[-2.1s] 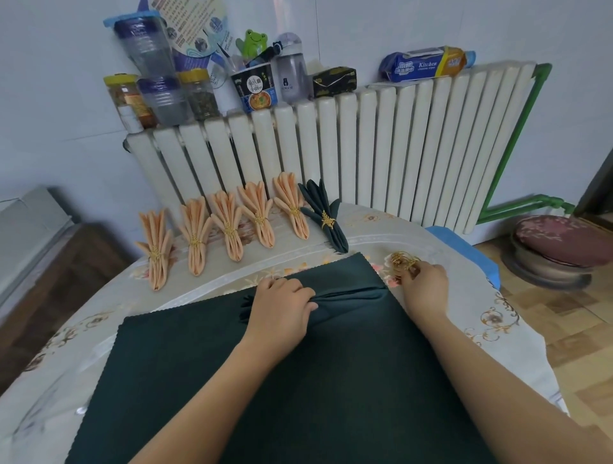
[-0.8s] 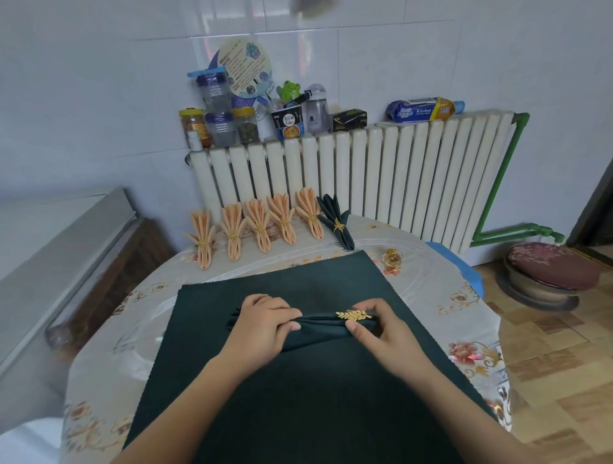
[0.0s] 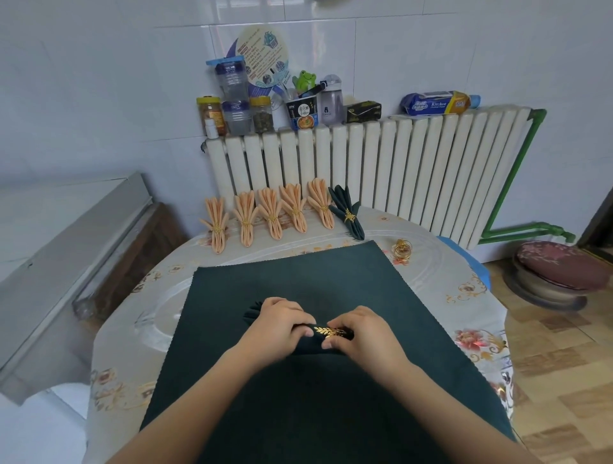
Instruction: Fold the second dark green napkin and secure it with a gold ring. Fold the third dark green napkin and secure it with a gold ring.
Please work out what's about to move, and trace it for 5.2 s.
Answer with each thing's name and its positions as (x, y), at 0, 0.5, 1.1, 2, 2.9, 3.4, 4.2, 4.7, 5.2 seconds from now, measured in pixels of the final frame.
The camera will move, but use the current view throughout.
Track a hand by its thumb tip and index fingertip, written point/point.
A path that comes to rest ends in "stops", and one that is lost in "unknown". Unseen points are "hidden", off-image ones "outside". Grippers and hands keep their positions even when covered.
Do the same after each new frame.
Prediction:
dark green cloth napkin: (311, 339) (315, 356) (311, 346) (315, 223) stops
gold leaf napkin ring: (330, 332) (321, 361) (315, 350) (317, 228) stops
left hand: (311, 321)/(319, 318) (293, 329)/(284, 321) (297, 332)/(299, 338) (306, 221)/(307, 222) (303, 227)/(305, 231) (302, 299)/(304, 301) outside/(267, 415) outside/(268, 422) outside/(279, 424)
right hand: (318, 337)/(322, 322) (316, 339)/(327, 344) (316, 330)/(316, 336) (322, 217)/(323, 220) (323, 223)/(322, 224) (335, 286)/(328, 282) outside/(369, 416) (376, 436)/(387, 443) (370, 459)/(379, 446)

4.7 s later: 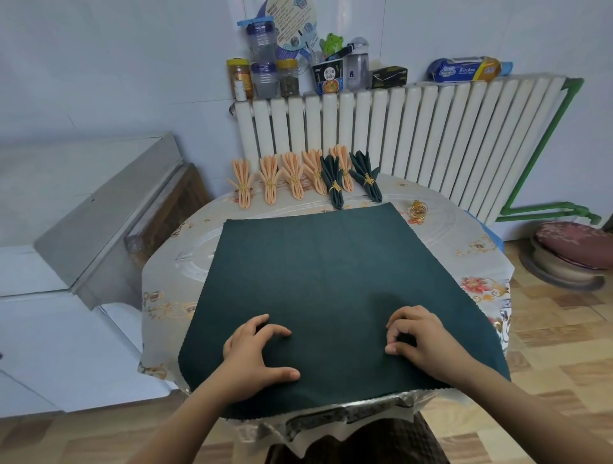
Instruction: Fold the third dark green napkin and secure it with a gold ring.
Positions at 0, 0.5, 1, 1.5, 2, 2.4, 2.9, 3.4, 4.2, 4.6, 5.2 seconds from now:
dark green cloth napkin: (326, 285) (326, 285) (328, 284) (327, 286) (327, 295) (329, 303) (333, 304) (327, 308) (329, 312) (332, 314) (337, 306)
left hand: (300, 369)/(293, 331) (310, 366)/(301, 333) (337, 401)/(332, 371) (347, 352)/(328, 328) (288, 314)/(264, 330) (287, 281)/(265, 288) (298, 266)/(291, 248) (280, 248)/(282, 250) (273, 243)/(276, 235) (331, 258)/(319, 242) (331, 263)/(320, 243)
right hand: (382, 349)/(392, 351) (376, 363)/(385, 352) (374, 356)/(385, 357) (369, 315)/(382, 321) (384, 283)/(397, 288) (376, 270)/(386, 273) (374, 270)/(373, 249) (361, 239)/(365, 242) (350, 230)/(357, 233) (348, 229)/(356, 230) (409, 228)/(415, 222)

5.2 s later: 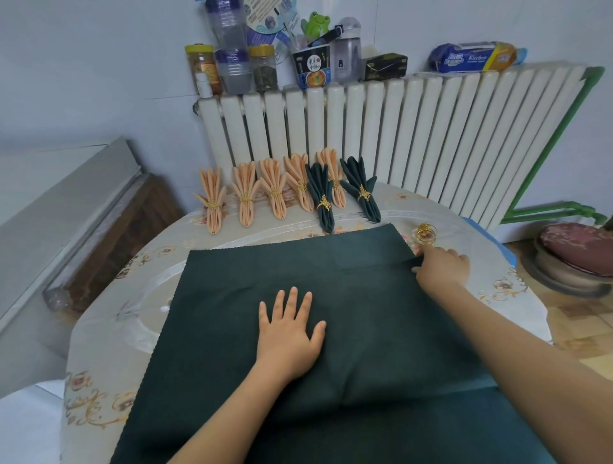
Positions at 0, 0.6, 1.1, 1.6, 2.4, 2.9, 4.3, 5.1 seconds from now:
dark green cloth napkin: (330, 335) (331, 329) (324, 339) (315, 345) (321, 340) (329, 343) (333, 346) (337, 341)
left hand: (321, 317)/(308, 287) (341, 355)/(330, 320) (314, 373)/(301, 330) (225, 391)/(219, 346) (218, 300)/(209, 292) (267, 351)/(268, 342) (263, 378)/(257, 337) (308, 306)/(302, 279)
right hand: (418, 262)/(425, 254) (342, 348)/(334, 320) (341, 361)/(340, 320) (319, 391)/(309, 339) (278, 373)/(276, 356) (295, 345)/(284, 323) (315, 404)/(315, 391) (325, 373)/(324, 366)

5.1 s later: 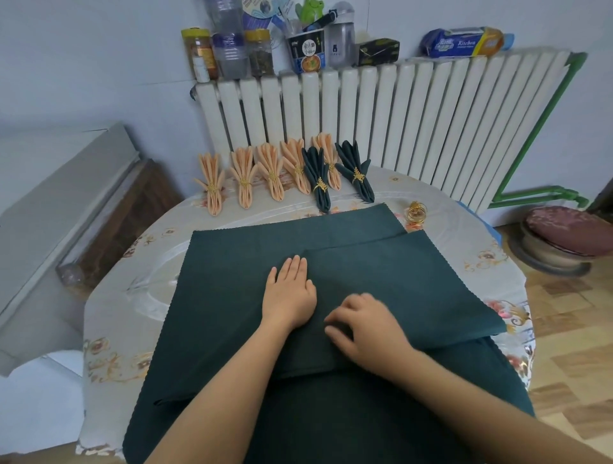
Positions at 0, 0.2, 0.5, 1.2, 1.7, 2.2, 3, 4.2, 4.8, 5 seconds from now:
dark green cloth napkin: (335, 306) (335, 306) (335, 305) (333, 308) (331, 316) (332, 315) (328, 317) (321, 318) (338, 308) (339, 307)
left hand: (307, 277)/(301, 254) (307, 276)/(302, 253) (308, 274)/(303, 250) (309, 274)/(307, 255) (333, 288)/(322, 257) (333, 292)/(326, 267) (302, 336)/(303, 339) (271, 359)/(278, 355) (316, 296)/(324, 273) (298, 283)/(295, 258)
right hand: (325, 330)/(324, 327) (372, 258)/(365, 244) (379, 247)/(382, 234) (378, 271)/(375, 264) (340, 334)/(340, 335) (344, 349)/(343, 339) (331, 362)/(330, 363) (315, 360)/(331, 366) (320, 355)/(339, 362) (321, 355)/(341, 360)

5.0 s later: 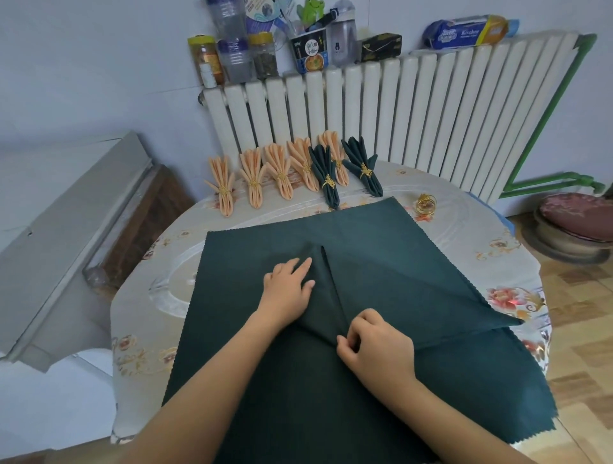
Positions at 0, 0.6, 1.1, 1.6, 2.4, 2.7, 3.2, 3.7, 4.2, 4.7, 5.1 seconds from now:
dark green cloth napkin: (352, 299) (350, 301) (355, 304) (353, 307) (355, 304) (353, 300) (336, 296) (334, 297) (331, 299) (327, 300) (328, 337)
left hand: (311, 278)/(307, 255) (310, 273)/(308, 254) (339, 342)/(352, 323) (373, 352)/(363, 342) (379, 340)/(368, 339) (367, 344)/(356, 351) (349, 333)/(339, 331) (354, 333)/(357, 308) (328, 323)/(347, 316) (347, 329)/(352, 321) (370, 338)/(368, 323)
right hand: (337, 346)/(357, 350) (340, 347)/(341, 343) (346, 351)/(348, 345) (394, 358)/(393, 351) (402, 355)/(402, 346) (414, 269)/(417, 260) (333, 267)/(332, 257) (340, 256)/(343, 252) (342, 306)/(349, 308) (361, 360)/(367, 358) (396, 354)/(386, 350)

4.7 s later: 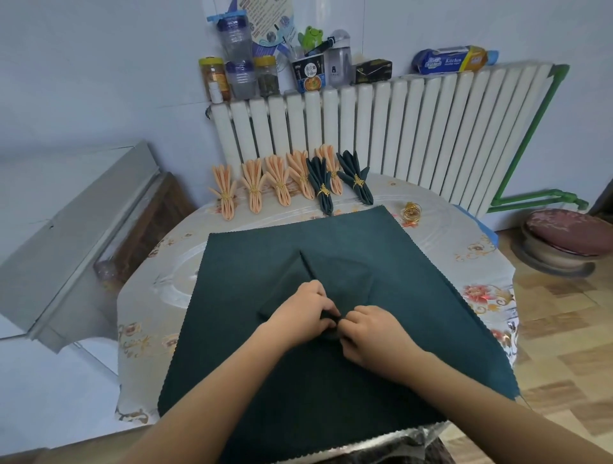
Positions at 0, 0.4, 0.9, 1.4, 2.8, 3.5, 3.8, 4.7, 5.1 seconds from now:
dark green cloth napkin: (318, 292) (317, 325) (321, 323) (322, 324) (328, 312) (327, 319) (320, 318) (326, 319) (328, 318)
left hand: (335, 318)/(340, 311) (356, 326)/(355, 314) (293, 317)/(297, 286) (308, 343)/(312, 335) (304, 313)/(323, 306) (355, 299)/(359, 290) (351, 297)/(355, 289) (330, 324)/(347, 302) (332, 326)/(340, 297)
right hand: (347, 345)/(352, 343) (378, 338)/(369, 336) (366, 338)/(358, 337) (361, 350)/(365, 344) (362, 335)/(345, 330) (341, 340)/(348, 335) (344, 340)/(351, 336) (371, 336)/(361, 322) (394, 328)/(371, 319)

